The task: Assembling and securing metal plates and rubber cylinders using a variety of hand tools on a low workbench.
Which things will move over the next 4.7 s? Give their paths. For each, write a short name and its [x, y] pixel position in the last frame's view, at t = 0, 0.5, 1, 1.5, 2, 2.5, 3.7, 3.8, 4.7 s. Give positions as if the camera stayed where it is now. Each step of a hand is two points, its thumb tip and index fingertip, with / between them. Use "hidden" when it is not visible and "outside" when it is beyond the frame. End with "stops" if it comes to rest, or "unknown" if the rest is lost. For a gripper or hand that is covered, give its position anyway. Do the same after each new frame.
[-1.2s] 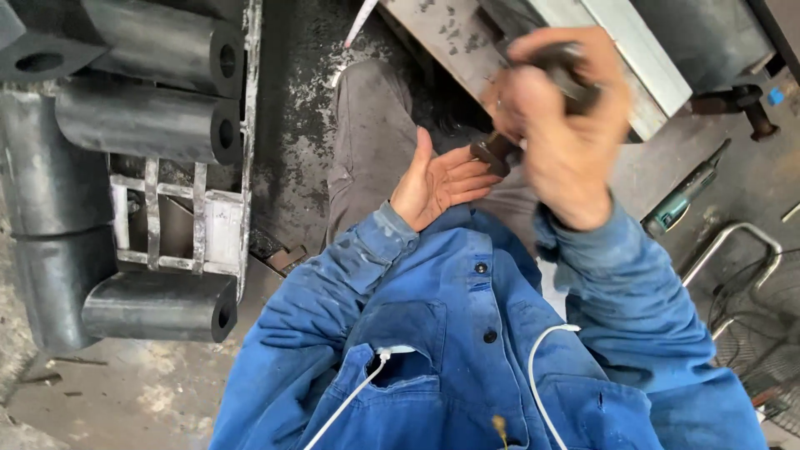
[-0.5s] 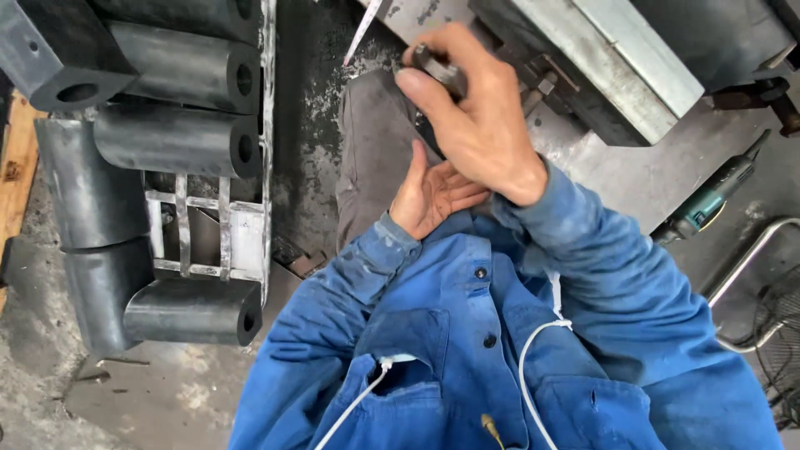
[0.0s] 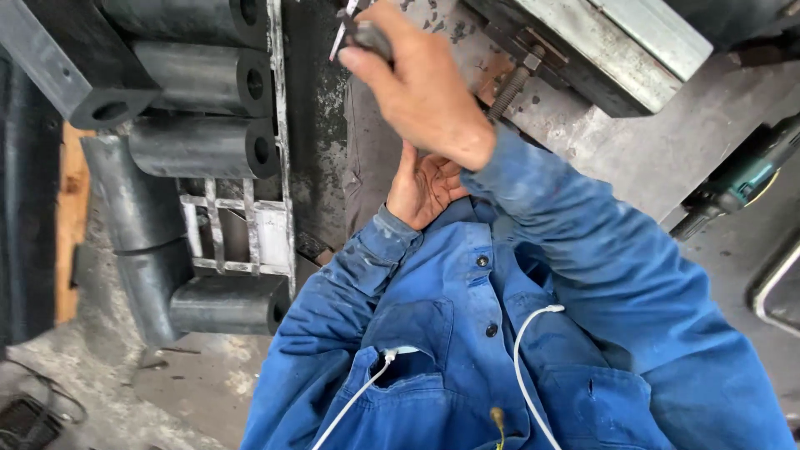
steel open-ended wrench: [365, 40] [524, 209] [644, 171] [633, 143] stops
left hand: [404, 140]/[467, 149] [396, 127]/[470, 131] [455, 98]/[476, 99] [521, 124]/[505, 107] [525, 126]/[510, 102] [526, 118]/[507, 104] [522, 135]/[500, 125] [523, 136]/[501, 125] [522, 131]/[497, 117]
right hand: [351, 54]/[362, 29] [596, 275]/[589, 260] [604, 199]/[640, 167] outside outside outside outside outside outside

